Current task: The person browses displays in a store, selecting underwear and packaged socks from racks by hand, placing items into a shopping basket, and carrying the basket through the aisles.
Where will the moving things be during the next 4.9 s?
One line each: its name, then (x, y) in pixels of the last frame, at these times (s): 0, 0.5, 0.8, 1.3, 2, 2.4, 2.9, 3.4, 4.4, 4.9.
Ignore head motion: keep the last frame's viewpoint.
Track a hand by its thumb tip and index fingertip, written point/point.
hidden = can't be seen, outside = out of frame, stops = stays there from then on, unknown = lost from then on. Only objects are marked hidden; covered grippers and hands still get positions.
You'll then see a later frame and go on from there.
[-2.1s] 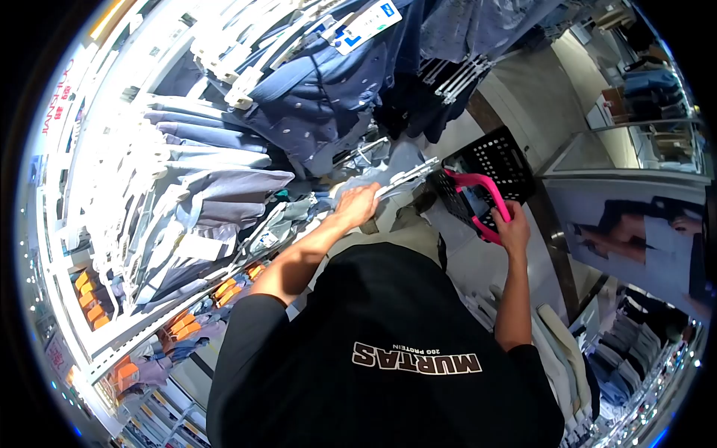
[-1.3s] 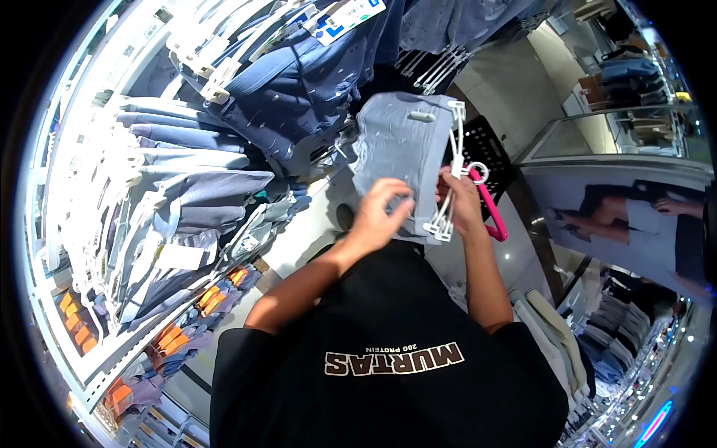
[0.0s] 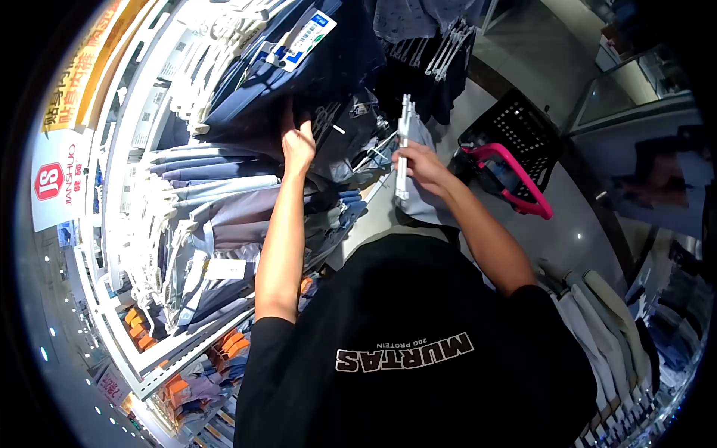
light gray-blue underwear on white hangers: (417, 174) (357, 158) stops
blue patterned underwear on white hangers: (294, 87) (294, 87) (294, 87) (294, 87) (274, 94) (273, 93) (332, 134) (427, 127) (449, 142) (449, 144)
left hand: (306, 116)/(290, 97) (318, 118)/(302, 128) (323, 126)/(306, 127) (325, 172)/(322, 168) (392, 211)/(391, 204) (381, 212)/(382, 207) (364, 182)/(364, 177) (380, 164)/(394, 150) (372, 164)/(392, 158) (431, 197)/(435, 179)
right hand: (399, 149)/(392, 146) (334, 150)/(336, 143) (332, 149)/(338, 144) (383, 167)/(384, 166) (217, 57)/(225, 62) (215, 46)/(231, 55) (267, 44)/(275, 56) (532, 80)/(521, 112) (553, 98)/(536, 123) (506, 48)/(484, 53)

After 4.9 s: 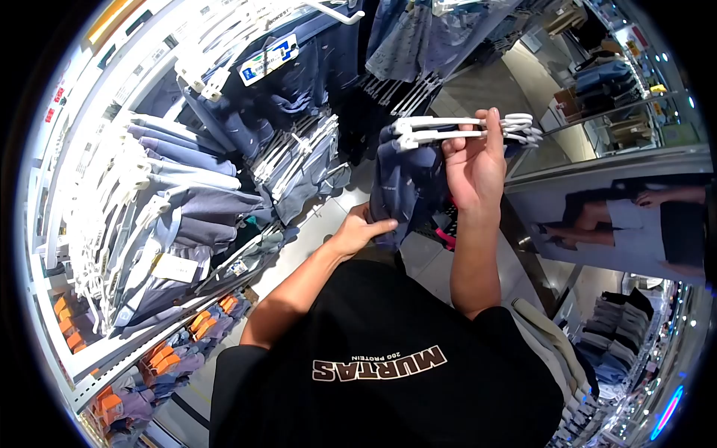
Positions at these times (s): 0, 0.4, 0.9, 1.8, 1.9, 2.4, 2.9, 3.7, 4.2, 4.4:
black shopping basket with pink handle: (450, 220) (450, 220) (450, 220) (450, 220) (450, 220) (467, 184) (475, 172) (500, 148) (489, 143) (489, 143)
blue patterned underwear on white hangers: (417, 179) (412, 175) (400, 166) (296, 99) (303, 107) stops
left hand: (394, 223)/(395, 208) (372, 205)/(381, 205) (358, 217)/(357, 219) (339, 219)/(341, 221) (336, 222)/(339, 224) (354, 225)/(354, 227) (375, 202)/(374, 205) (462, 152)/(456, 149) (455, 15)/outside (453, 4)/outside
right hand: (496, 113)/(479, 113) (490, 113)/(476, 111) (420, 107)/(407, 111) (303, 43)/(297, 51) (334, 70)/(327, 68) (450, 199)/(460, 197) (463, 175)/(476, 181) (510, 156)/(516, 160) (517, 36)/(528, 23) (486, 7)/outside

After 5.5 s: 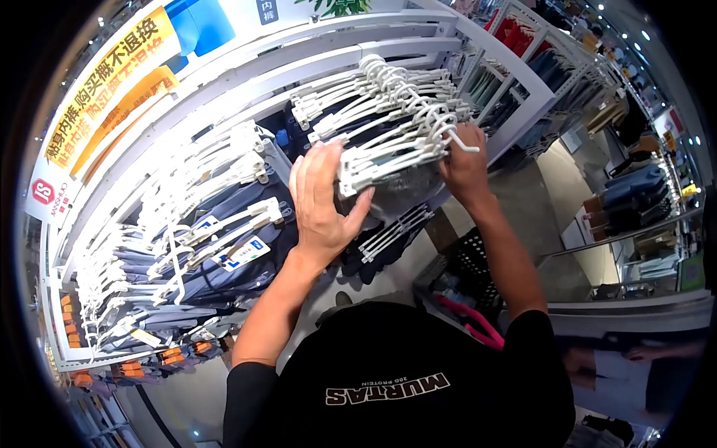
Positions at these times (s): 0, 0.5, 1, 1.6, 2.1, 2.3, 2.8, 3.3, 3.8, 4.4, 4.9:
plain dark navy underwear on white hangers: (394, 244) (394, 244) (392, 243) (417, 247) (462, 261) (481, 252) (494, 255) (465, 255) (439, 267) (416, 251) (421, 268)
left hand: (365, 190)/(336, 144) (398, 263)/(393, 242) (390, 267)/(384, 261) (419, 271)/(410, 266) (431, 273)/(420, 270) (459, 264)/(454, 255) (467, 249)/(467, 249) (444, 281)/(427, 262) (447, 283)/(446, 281) (427, 259)/(431, 250) (403, 270)/(404, 265)
right hand: (439, 151)/(442, 138) (476, 191)/(491, 174) (448, 279)/(451, 270) (415, 253)/(417, 250) (497, 275)/(494, 268) (535, 278)/(531, 270) (544, 262)/(542, 255) (496, 271)/(500, 268) (444, 303)/(446, 280) (449, 261)/(439, 262) (466, 269)/(461, 271)

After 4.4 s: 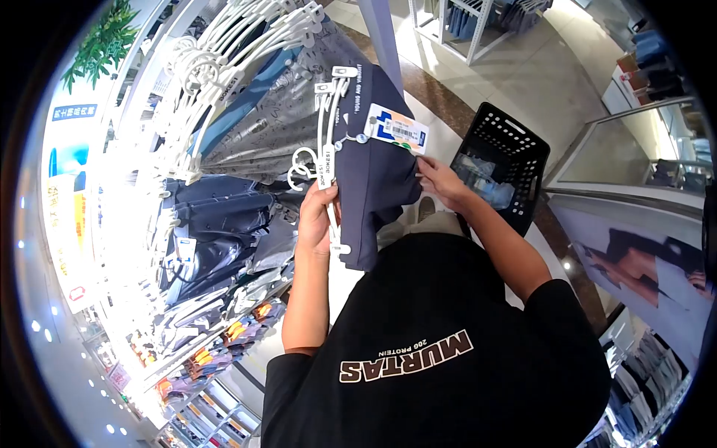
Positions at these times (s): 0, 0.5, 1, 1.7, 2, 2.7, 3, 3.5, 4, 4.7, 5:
black shopping basket with pink handle: (500, 166) (500, 166) (500, 166) (500, 166) (500, 166) (502, 144) (526, 158) (532, 143) (497, 61) outside outside
plain dark navy underwear on white hangers: (372, 162) (384, 180) (401, 206) (382, 183) (366, 155) (370, 147) stops
left hand: (335, 184)/(343, 168) (331, 200)/(331, 194) (403, 208)/(401, 196) (373, 189)/(368, 180) (356, 175)/(351, 169) (395, 208)/(380, 184) (473, 231)/(477, 206) (490, 216)/(494, 202) (505, 143)/(501, 131) (493, 60)/(484, 55) (477, 37)/(469, 34)
right hand: (415, 162)/(412, 163) (438, 166)/(438, 169) (399, 183)/(396, 170) (368, 154)/(368, 149) (353, 132)/(356, 129) (478, 210)/(485, 198) (478, 242)/(489, 230) (505, 220)/(513, 211) (518, 137)/(526, 128) (496, 51)/(503, 43) (476, 27)/(483, 20)

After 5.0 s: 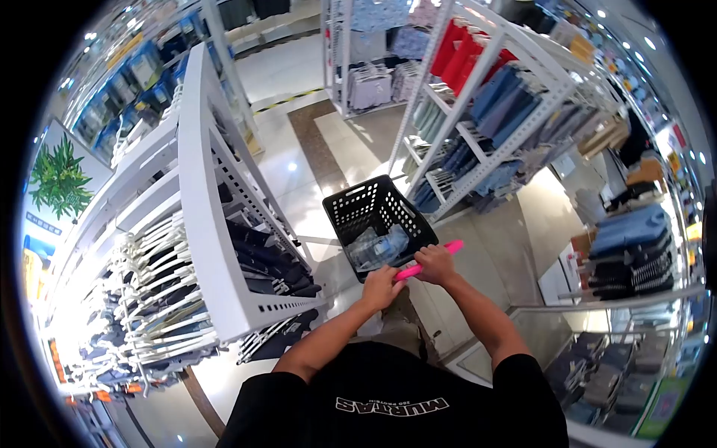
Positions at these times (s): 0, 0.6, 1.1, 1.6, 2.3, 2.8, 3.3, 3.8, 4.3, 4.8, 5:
black shopping basket with pink handle: (379, 226) (389, 161) (367, 127) (315, 107) (281, 77) (286, 53) (291, 41) (277, 33) (266, 36) (272, 35) (280, 33)
left hand: (405, 282)/(400, 273) (395, 213)/(387, 208) (369, 183)/(362, 184) (331, 157)/(327, 157) (278, 123)/(275, 118) (261, 101)/(261, 97) (261, 83)/(259, 81) (260, 73)/(260, 71) (261, 71)/(262, 69) (264, 73)/(265, 71) (273, 72)/(273, 70)
right hand: (411, 267)/(422, 263) (399, 207)/(397, 196) (382, 162)/(385, 159) (345, 139)/(351, 136) (302, 113)/(304, 110) (286, 95)/(287, 94) (280, 81)/(282, 80) (277, 68)/(281, 67) (277, 68)/(281, 67) (280, 71)/(284, 72) (284, 72)/(287, 73)

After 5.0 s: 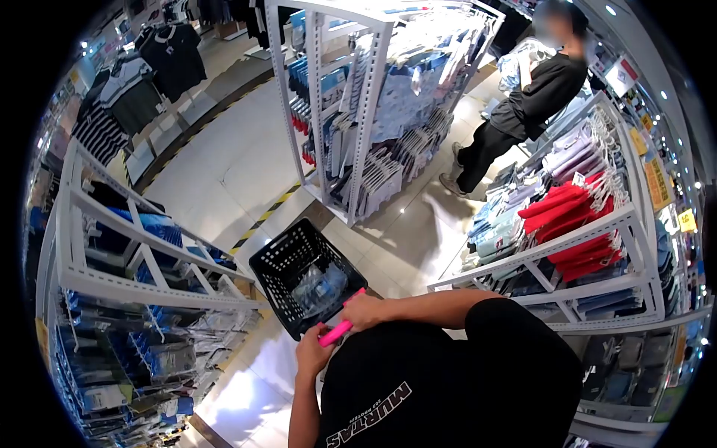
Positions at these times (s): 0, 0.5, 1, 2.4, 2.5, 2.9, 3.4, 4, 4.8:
black shopping basket with pink handle: (308, 278) (314, 281) (308, 308) (318, 331) (316, 331) (304, 354) (281, 399) (252, 443) (212, 447)
left hand: (335, 340)/(325, 329) (374, 334)/(363, 327) (392, 323)/(383, 319) (388, 277)/(387, 281) (381, 277)/(378, 280) (353, 291)/(351, 295) (312, 348)/(310, 347) (264, 413)/(261, 415) (236, 444)/(234, 447)
right hand: (351, 331)/(350, 321) (382, 318)/(375, 313) (394, 307)/(391, 300) (364, 274)/(360, 272) (357, 272)/(353, 272) (327, 292)/(324, 292) (289, 349)/(285, 347) (249, 407)/(246, 407) (209, 382)/(195, 359)

